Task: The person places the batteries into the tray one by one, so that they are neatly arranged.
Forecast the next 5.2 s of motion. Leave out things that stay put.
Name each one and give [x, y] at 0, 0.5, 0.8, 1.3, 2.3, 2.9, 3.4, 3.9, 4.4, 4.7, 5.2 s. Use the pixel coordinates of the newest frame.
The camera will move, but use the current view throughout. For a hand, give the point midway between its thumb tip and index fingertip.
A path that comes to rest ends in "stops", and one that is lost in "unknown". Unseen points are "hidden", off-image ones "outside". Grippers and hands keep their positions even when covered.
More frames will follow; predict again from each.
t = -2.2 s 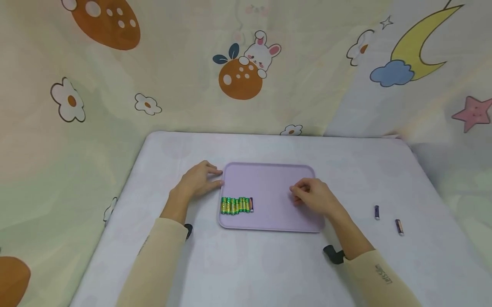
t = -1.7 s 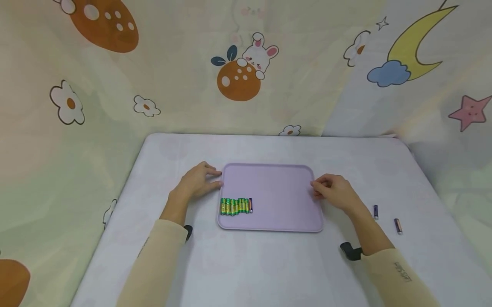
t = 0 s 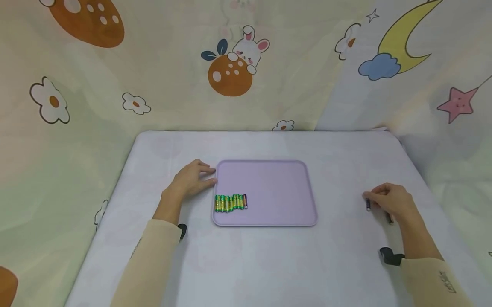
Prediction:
dark purple battery: [368, 204] [365, 204] [354, 202] [322, 191] [260, 199] [252, 203] stops
right hand: [373, 195] [369, 198] [357, 194] [324, 184] [260, 190] [254, 195] [257, 192] [291, 183] [309, 182] [328, 182] [352, 192]

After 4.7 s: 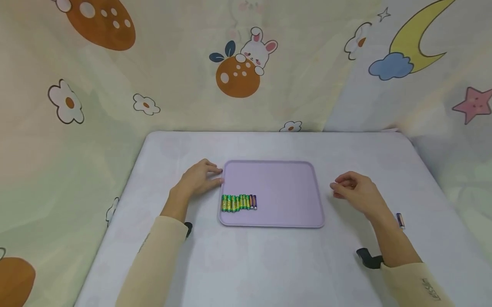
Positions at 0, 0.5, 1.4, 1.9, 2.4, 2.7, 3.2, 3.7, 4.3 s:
dark purple battery: [401, 220] [401, 220] [402, 220] [402, 220] [387, 211] [376, 199] [342, 187] [310, 188] [289, 192]
right hand: [336, 184] [361, 194] [409, 213] [409, 218] [393, 210] [377, 198] [344, 185] [312, 185] [291, 191]

